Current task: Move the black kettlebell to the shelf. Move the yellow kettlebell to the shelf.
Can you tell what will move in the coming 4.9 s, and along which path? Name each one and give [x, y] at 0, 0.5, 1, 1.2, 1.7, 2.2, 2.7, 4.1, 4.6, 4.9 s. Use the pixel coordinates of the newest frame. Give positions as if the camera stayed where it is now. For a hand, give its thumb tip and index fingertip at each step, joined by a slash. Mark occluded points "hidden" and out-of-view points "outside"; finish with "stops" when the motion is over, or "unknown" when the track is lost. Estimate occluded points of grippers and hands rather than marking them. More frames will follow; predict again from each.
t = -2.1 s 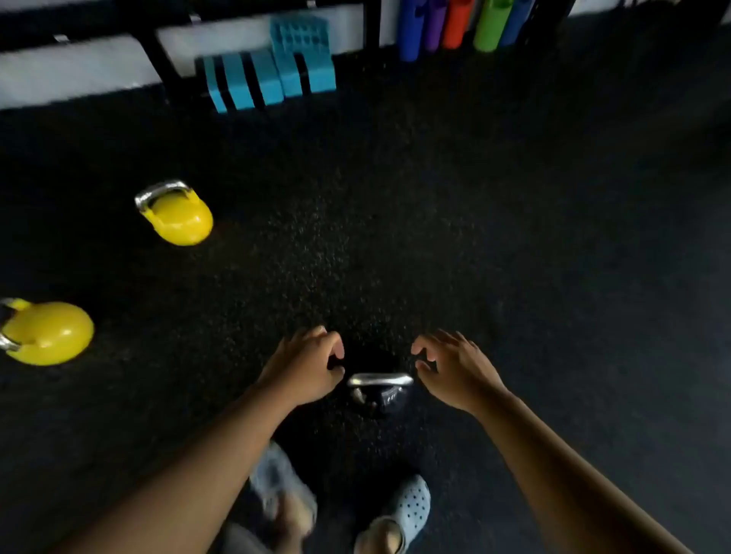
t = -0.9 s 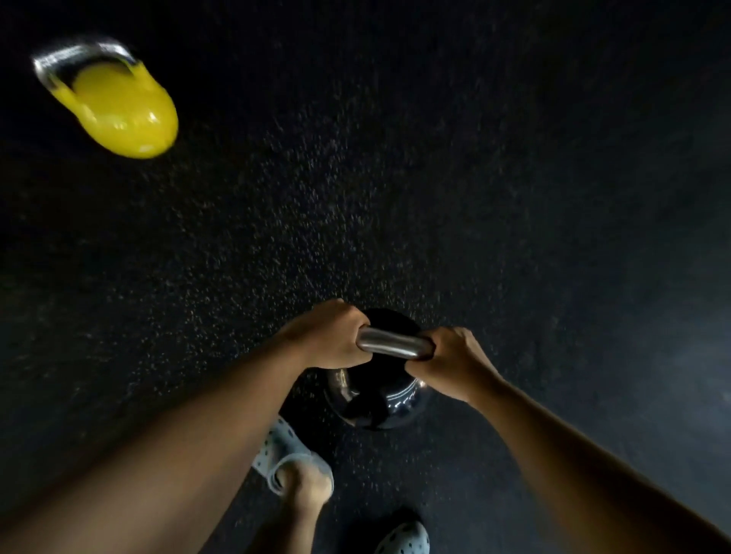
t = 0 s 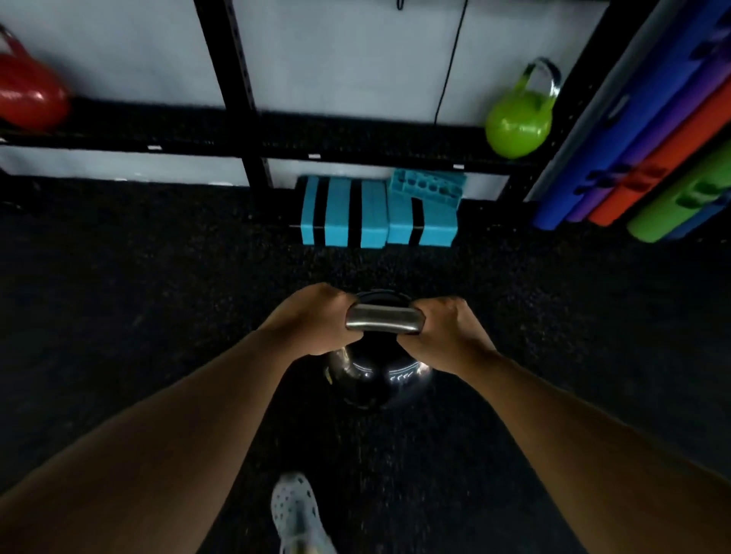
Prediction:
black kettlebell: [379, 352] [328, 153] [325, 106] [324, 104] [325, 108] [323, 102] stops
yellow kettlebell: [209, 419] [209, 419] [209, 419] [209, 419] [209, 419] [209, 419] [209, 419] [216, 402] [165, 284] [131, 199]
left hand: [352, 318]/[347, 315] [309, 129]/[309, 116] [313, 75]/[313, 51] [311, 73]/[309, 63] [314, 67]/[312, 63] [303, 79]/[296, 51] [202, 160]/[200, 150] [167, 403]/[171, 399] [113, 250]/[104, 251] [87, 166]/[69, 161]
right hand: [403, 324]/[413, 328] [339, 123]/[340, 116] [333, 72]/[329, 64] [333, 71]/[329, 64] [338, 67]/[336, 63] [326, 61]/[323, 41] [232, 129]/[220, 118] [197, 376]/[205, 364] [142, 243]/[157, 238] [112, 161]/[132, 163]

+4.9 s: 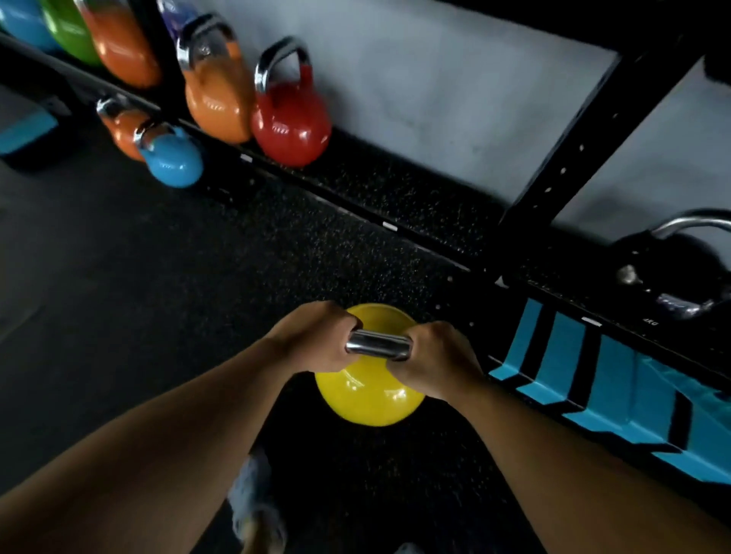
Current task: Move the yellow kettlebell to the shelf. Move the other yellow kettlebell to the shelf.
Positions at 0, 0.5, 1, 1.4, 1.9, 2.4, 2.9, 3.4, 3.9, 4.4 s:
yellow kettlebell: [371, 367] [404, 211] [444, 185] [452, 186] stops
left hand: [354, 350]/[339, 345] [399, 193]/[393, 187] [446, 152]/[448, 146] [453, 138]/[456, 135] [453, 140]/[460, 137] [373, 152]/[384, 125] [78, 282]/[91, 270] outside outside outside
right hand: [390, 360]/[407, 355] [426, 202]/[434, 204] [478, 165]/[483, 160] [489, 155]/[498, 140] [492, 155]/[498, 144] [417, 128]/[415, 106] [147, 221]/[147, 218] outside outside outside

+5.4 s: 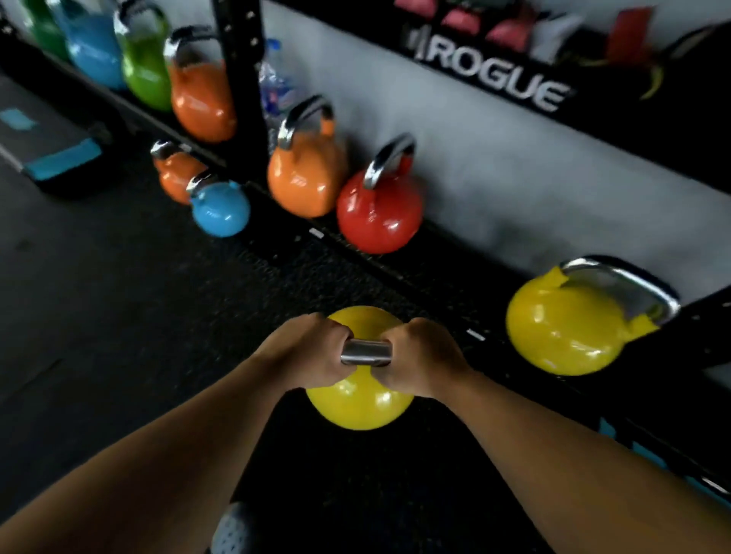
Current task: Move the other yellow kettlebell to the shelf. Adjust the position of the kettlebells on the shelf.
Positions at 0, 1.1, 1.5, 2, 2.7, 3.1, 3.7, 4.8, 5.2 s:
yellow kettlebell: [361, 369] [461, 271] [458, 274] [443, 262] stops
left hand: [349, 363]/[330, 361] [480, 211]/[484, 205] [479, 213]/[486, 201] [506, 272]/[537, 245] outside outside outside outside outside
right hand: [378, 366]/[390, 358] [500, 229]/[506, 224] [499, 225]/[511, 216] [572, 290]/[579, 251] outside outside outside outside outside

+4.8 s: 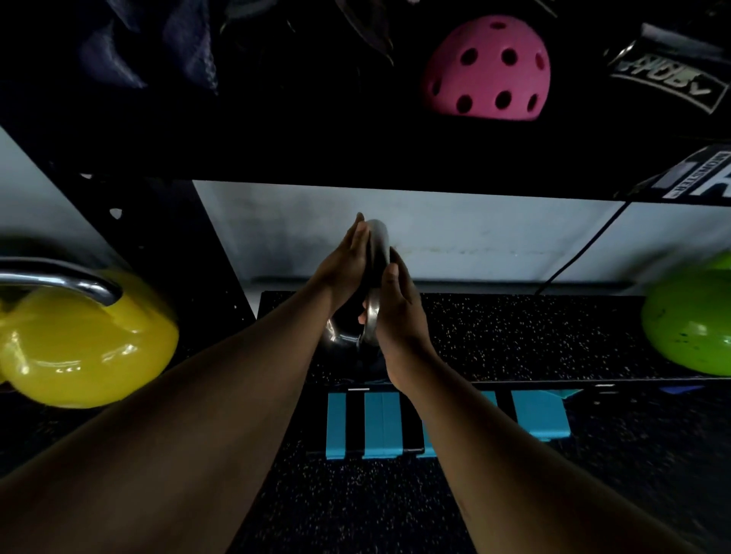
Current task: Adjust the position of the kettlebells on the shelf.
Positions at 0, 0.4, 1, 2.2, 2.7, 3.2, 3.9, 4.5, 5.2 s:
black kettlebell: [361, 320] [362, 320] [360, 320] [401, 309] stops
left hand: [360, 225]/[359, 213] [361, 227]/[362, 219] [365, 229]/[364, 219] [75, 343]/[106, 333] outside outside [18, 242]/[36, 221] [31, 228]/[69, 218] [33, 229]/[74, 219]
right hand: [391, 266]/[385, 248] [392, 267]/[388, 247] [389, 265]/[381, 247] [114, 322]/[134, 302] [7, 275]/[60, 263] outside/[47, 288] outside/[24, 264] outside/[23, 246] outside

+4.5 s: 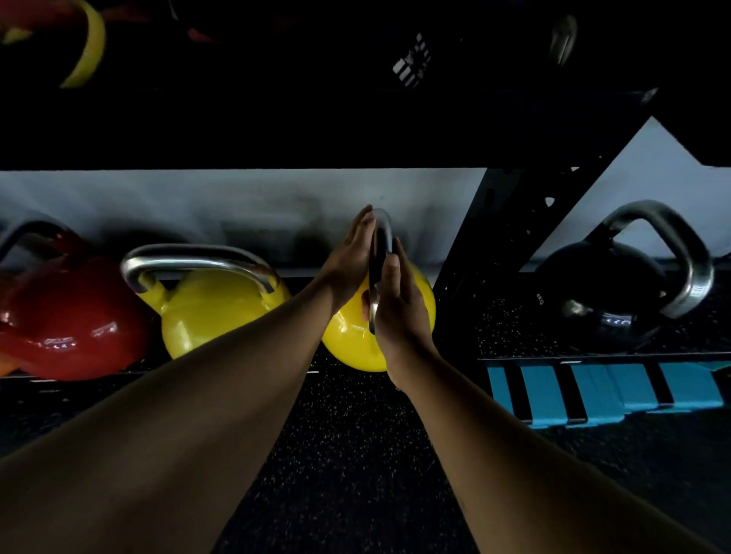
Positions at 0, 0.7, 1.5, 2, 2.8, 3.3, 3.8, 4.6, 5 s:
yellow kettlebell: [219, 312] [219, 312] [219, 312] [227, 320] [222, 316] [236, 321] [229, 320] [230, 312] [232, 313]
left hand: [368, 219]/[370, 209] [367, 220]/[370, 210] [300, 237]/[297, 215] [150, 249]/[158, 250] [147, 230]/[143, 221] [196, 232]/[204, 220] [185, 230]/[210, 218] [192, 221]/[213, 210] [187, 222]/[212, 212]
right hand: [390, 258]/[388, 235] [391, 256]/[383, 229] [364, 245]/[372, 216] [192, 254]/[222, 247] [173, 252]/[203, 275] [180, 268]/[202, 242] [172, 273]/[193, 246] [166, 258]/[193, 233] [179, 260]/[195, 231]

